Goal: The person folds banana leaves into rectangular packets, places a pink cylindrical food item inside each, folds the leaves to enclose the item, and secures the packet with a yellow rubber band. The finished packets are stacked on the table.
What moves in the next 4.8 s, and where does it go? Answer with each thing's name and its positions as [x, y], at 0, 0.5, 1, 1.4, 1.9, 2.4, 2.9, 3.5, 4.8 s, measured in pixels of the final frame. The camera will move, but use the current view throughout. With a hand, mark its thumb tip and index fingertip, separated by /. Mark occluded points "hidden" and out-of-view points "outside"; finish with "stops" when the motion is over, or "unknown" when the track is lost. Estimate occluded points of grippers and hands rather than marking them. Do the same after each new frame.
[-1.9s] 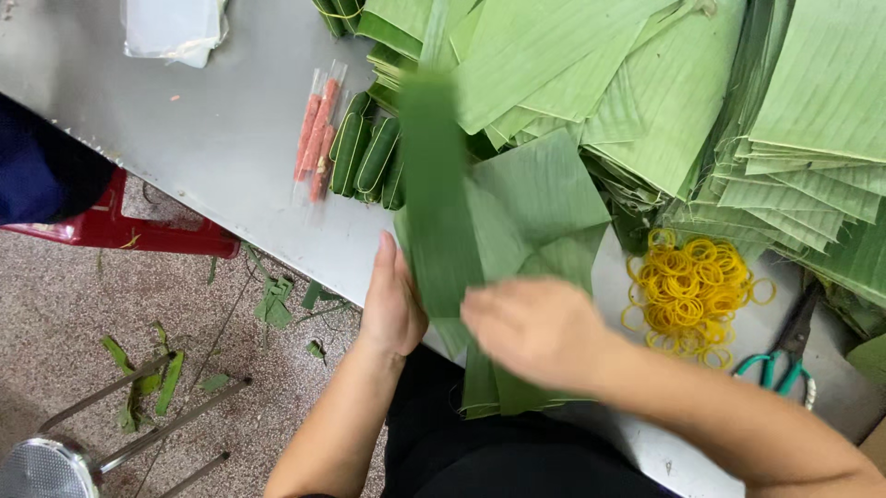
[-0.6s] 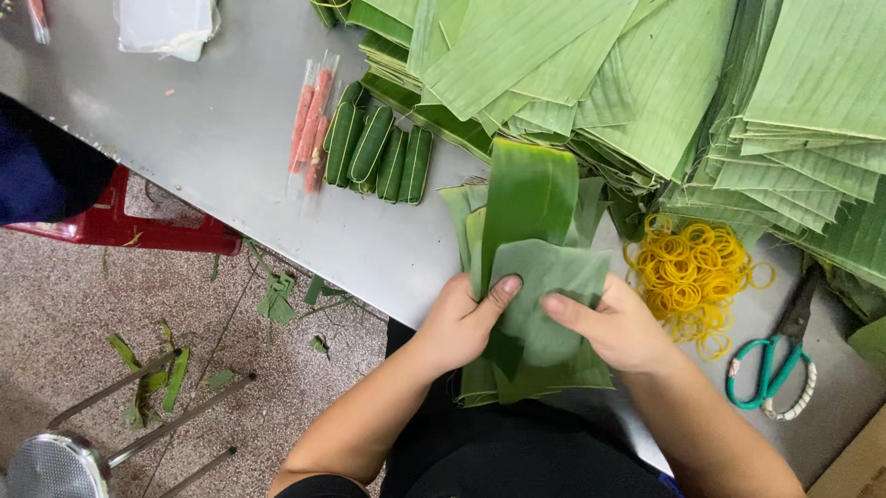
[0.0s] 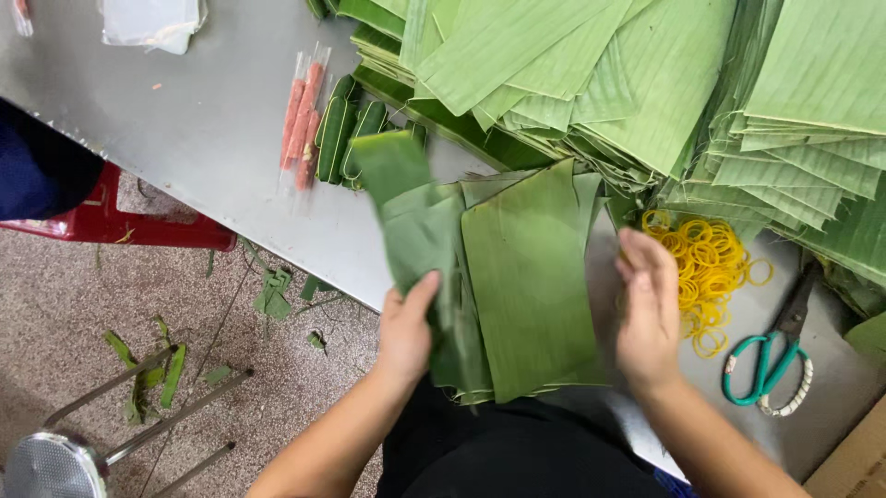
bunch of small banana leaf pieces: [422, 249] [412, 263] [553, 355] [509, 349] [526, 337] [498, 257] [502, 267] [518, 273] [512, 260]
yellow-edged banana leaf wrapper: [530, 284] [526, 276] [505, 279] stops
pink meat stick in clear plastic: [307, 149] [307, 149] [307, 149] [307, 149] [307, 149] [292, 144] [308, 173] [512, 319] hidden
left hand: [433, 274]/[445, 271] [421, 279]/[424, 261] [528, 300]/[548, 293] [534, 317]/[536, 320] [530, 349]/[523, 337] [290, 168]/[282, 146] [315, 207]/[318, 208] [476, 315]/[480, 317] [508, 337]/[518, 316]
right hand: [640, 274]/[633, 236] [585, 305]/[594, 255] [563, 363]/[556, 312] [520, 359]/[526, 315] [524, 332]/[527, 311] [502, 324]/[473, 301] [492, 341]/[484, 301] [547, 323]/[553, 325] [539, 304]/[518, 273]

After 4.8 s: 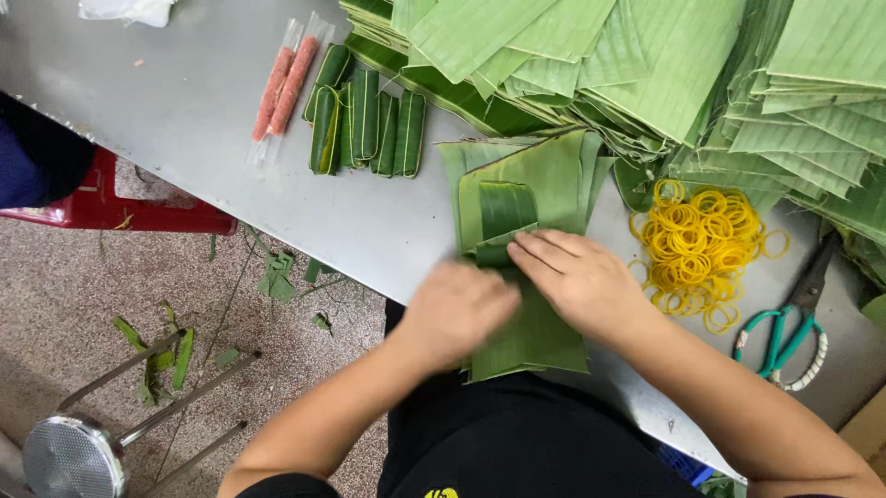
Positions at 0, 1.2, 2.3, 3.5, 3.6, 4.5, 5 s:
bunch of small banana leaf pieces: [507, 235] [511, 270] hidden hidden hidden hidden hidden
yellow-edged banana leaf wrapper: [526, 256] [522, 225] [506, 200] [492, 289] [482, 285] [480, 278] [481, 304]
left hand: [504, 314]/[514, 292] [498, 277]/[495, 251] [505, 234]/[498, 217] [510, 302]/[516, 257] [516, 296]/[497, 275] [515, 291]/[496, 219] [512, 307]/[507, 219]
right hand: [536, 279]/[513, 248] [534, 318]/[524, 285] [524, 247]/[517, 217] [531, 267]/[513, 233] [531, 274]/[524, 237] [661, 291]/[647, 274] [501, 359]/[491, 286]

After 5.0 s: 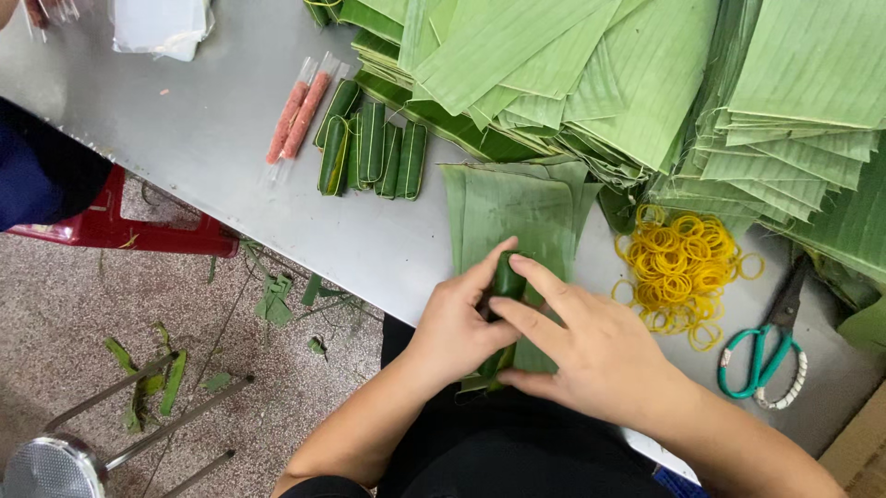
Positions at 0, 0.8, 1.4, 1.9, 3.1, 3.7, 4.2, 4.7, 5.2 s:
yellow-edged banana leaf wrapper: [504, 304] [519, 308] [517, 303] [515, 299] [542, 319] [546, 316] [518, 314] [523, 292] [467, 250]
yellow rubber band: hidden hidden hidden hidden hidden hidden hidden [536, 303] [495, 292]
left hand: [520, 322]/[516, 238] [522, 365]/[523, 262] [489, 346]/[550, 317] [516, 350]/[511, 258] [542, 370]/[532, 268] [548, 376]/[537, 259] [502, 367]/[536, 266] [531, 343]/[518, 238] [458, 273]/[486, 221]
right hand: [508, 371]/[501, 300] [530, 346]/[517, 293] [511, 361]/[508, 341] [535, 341]/[532, 292] [639, 253]/[644, 247] [633, 293]/[630, 281] [555, 305]/[553, 290] [564, 379]/[560, 370] [510, 366]/[519, 344]

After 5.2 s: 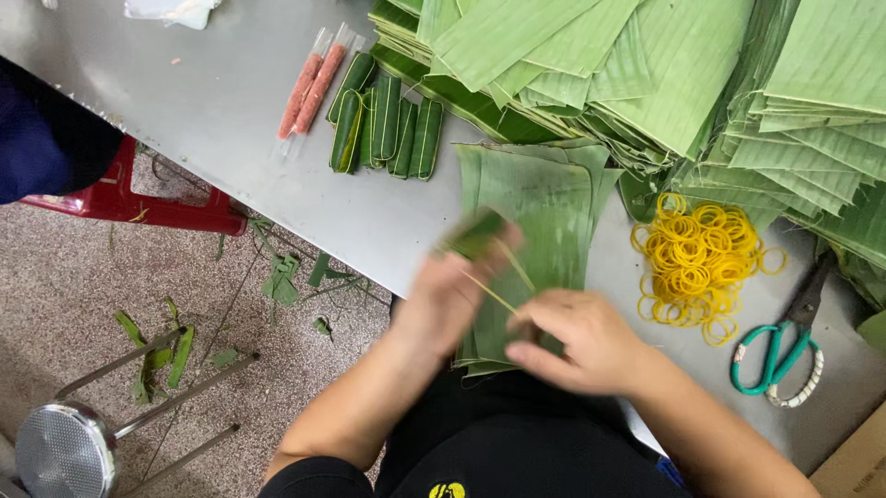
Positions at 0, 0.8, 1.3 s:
yellow-edged banana leaf wrapper: [475, 237] [531, 267] [520, 339]
yellow rubber band: [503, 281] [534, 273] [520, 339]
left hand: [467, 260]/[494, 208] [548, 320]/[506, 212] [500, 400]/[533, 284]
right hand: [517, 355]/[525, 333] [548, 319]/[532, 270] [566, 296]/[535, 287]

